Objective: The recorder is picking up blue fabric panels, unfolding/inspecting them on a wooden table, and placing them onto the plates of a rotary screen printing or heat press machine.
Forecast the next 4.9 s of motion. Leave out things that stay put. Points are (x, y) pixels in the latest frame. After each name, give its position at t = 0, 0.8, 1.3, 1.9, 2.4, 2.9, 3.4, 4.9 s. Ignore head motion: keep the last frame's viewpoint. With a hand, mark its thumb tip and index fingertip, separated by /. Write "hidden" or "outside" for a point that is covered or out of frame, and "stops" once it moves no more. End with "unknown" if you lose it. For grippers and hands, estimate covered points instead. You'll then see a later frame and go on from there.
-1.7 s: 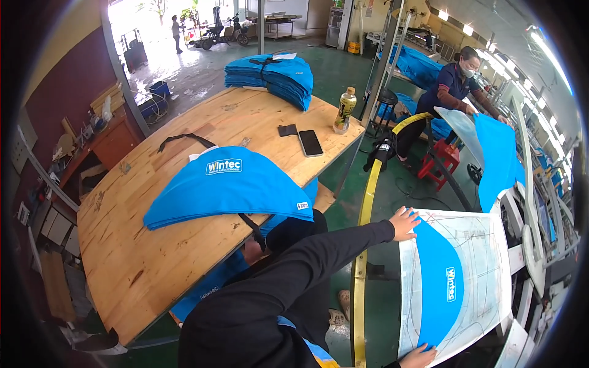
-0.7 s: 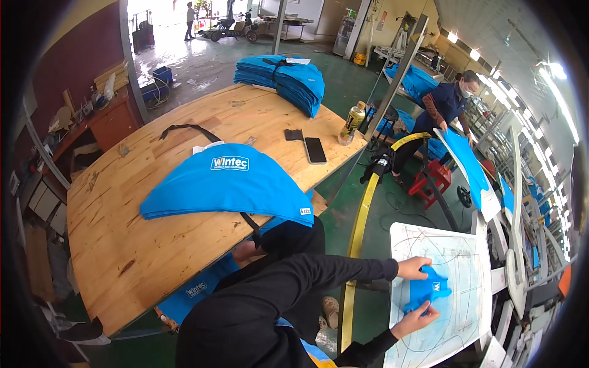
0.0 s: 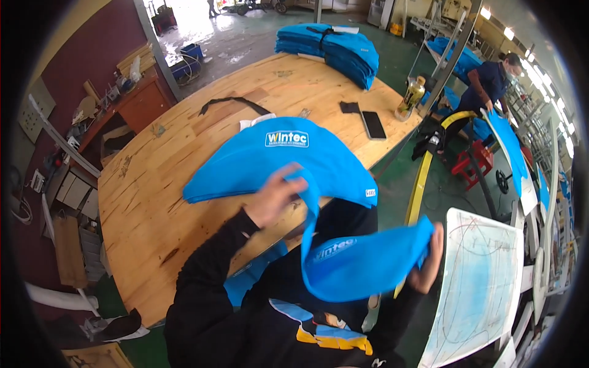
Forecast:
blue Wintec fabric panel: (354, 265) (282, 154) (277, 164) (281, 154) stops
left hand: (300, 179)/(304, 167) (193, 167)/(192, 164) (161, 160)/(165, 154) (181, 180)/(182, 177) (186, 184)/(185, 180) (198, 179)/(197, 171) (234, 179)/(231, 160) (188, 196)/(178, 185)
right hand: (438, 231)/(433, 228) (370, 163)/(372, 167) (387, 143)/(386, 145) (365, 160)/(368, 162) (370, 167)/(373, 167) (373, 177)/(377, 173) (320, 171)/(329, 151) (283, 225)/(275, 210)

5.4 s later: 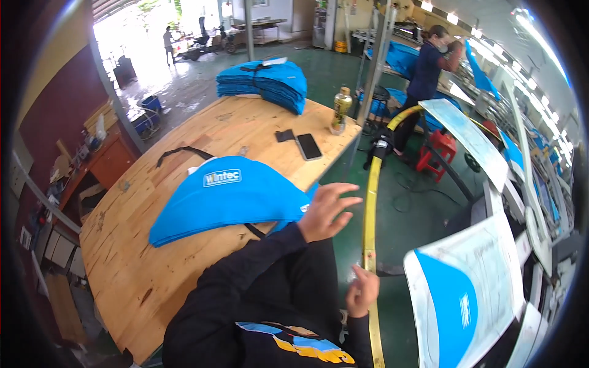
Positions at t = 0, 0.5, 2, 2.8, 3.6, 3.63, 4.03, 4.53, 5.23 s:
blue Wintec fabric panel: (451, 311) (448, 278) (363, 287) (212, 174) (226, 189) (227, 189) (227, 190) (224, 191) (222, 190)
left hand: (346, 213)/(356, 200) (417, 226)/(421, 210) (335, 267)/(345, 267) (138, 194)/(147, 192) (157, 214)/(156, 217) (156, 214)/(155, 217) (154, 226)/(152, 220) (225, 210)/(223, 192) (194, 173)/(189, 166)
right hand: (355, 280)/(355, 268) (433, 339)/(443, 339) (425, 292)/(425, 289) (317, 168)/(314, 170) (317, 188)/(317, 190) (317, 190)/(317, 191) (324, 202)/(326, 203) (247, 193)/(253, 174) (237, 161)/(244, 152)

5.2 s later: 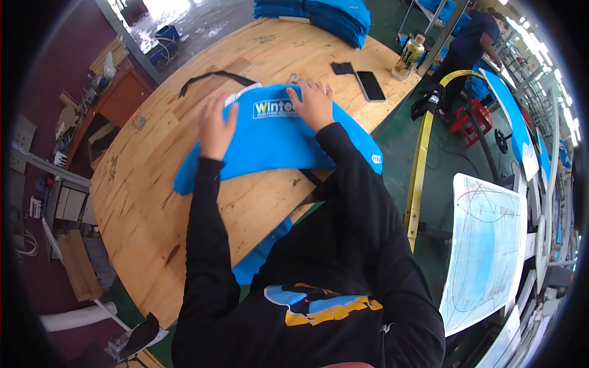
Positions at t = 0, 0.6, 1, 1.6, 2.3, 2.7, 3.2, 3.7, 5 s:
blue Wintec fabric panel: (274, 129) (276, 130) (276, 130) (287, 133) stops
blue Wintec fabric panel: hidden hidden hidden (481, 268) (481, 268) (486, 258) (488, 261) (507, 266) (278, 126)
left hand: (235, 105)/(228, 97) (251, 97)/(249, 93) (251, 98)/(249, 94) (266, 110)/(268, 94) (326, 105)/(321, 82) (462, 185)/(468, 169) (465, 195)/(467, 192) (472, 257)/(475, 255) (173, 161)/(173, 145)
right hand: (290, 93)/(298, 83) (296, 95)/(298, 90) (299, 92)/(301, 87) (284, 120)/(290, 95) (395, 214)/(410, 199) (446, 318)/(453, 320) (463, 307)/(462, 311) (491, 277)/(488, 279) (388, 141)/(387, 142)

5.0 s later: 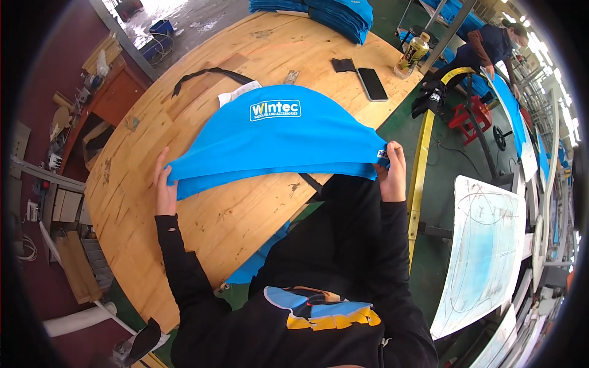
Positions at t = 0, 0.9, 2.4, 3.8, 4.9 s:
left hand: (166, 165)/(166, 147) (175, 168)/(168, 155) (294, 176)/(296, 156) (281, 167)/(283, 151) (279, 165)/(279, 147)
right hand: (392, 142)/(390, 143) (394, 157)/(393, 152) (321, 181)/(314, 161) (312, 179)/(310, 159) (313, 179)/(310, 160)

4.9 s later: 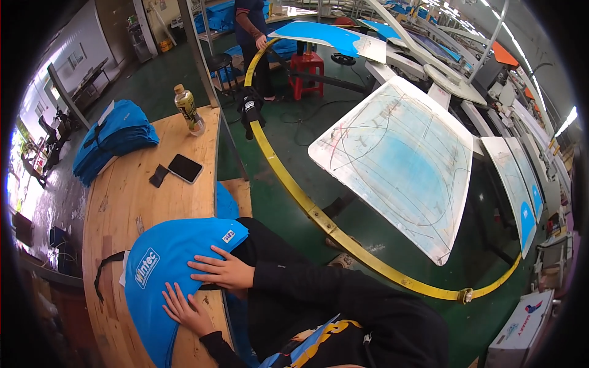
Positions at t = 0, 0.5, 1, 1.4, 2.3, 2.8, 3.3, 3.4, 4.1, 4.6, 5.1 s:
blue Wintec fabric panel: (526, 224) (526, 224) (526, 224) (526, 224) (422, 179) (421, 192) (421, 213) (393, 240) (129, 367) (113, 325) (117, 319)
left hand: (186, 296)/(174, 284) (186, 294)/(174, 284) (189, 296)/(182, 287) (284, 241)/(286, 229) (343, 148)/(341, 137) (383, 172)/(378, 169) (395, 223)/(390, 219) (381, 240)/(379, 232) outside/(114, 354) (139, 350)/(140, 345) (147, 349)/(149, 350)
right hand: (211, 282)/(193, 276) (211, 282)/(193, 275) (221, 277)/(205, 271) (318, 258)/(311, 250) (444, 235)/(449, 234) (439, 222)/(446, 220) (420, 203)/(421, 205) (404, 218)/(407, 217) (259, 183)/(257, 177) (215, 214)/(217, 211) (229, 219)/(230, 215)

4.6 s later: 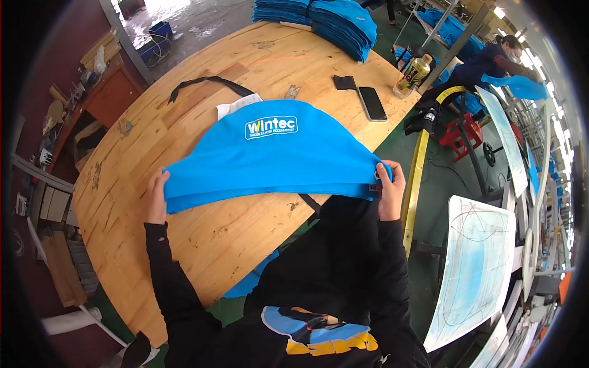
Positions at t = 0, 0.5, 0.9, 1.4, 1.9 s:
blue Wintec fabric panel: (272, 145) (282, 147) (291, 150) (286, 148) (283, 148)
left hand: (162, 171)/(164, 167) (172, 178)/(171, 180) (196, 171)/(191, 161) unknown
right hand: (381, 164)/(383, 163) (379, 176)/(382, 174) (386, 187)/(389, 184) (382, 175)/(386, 169) (292, 143)/(302, 117)

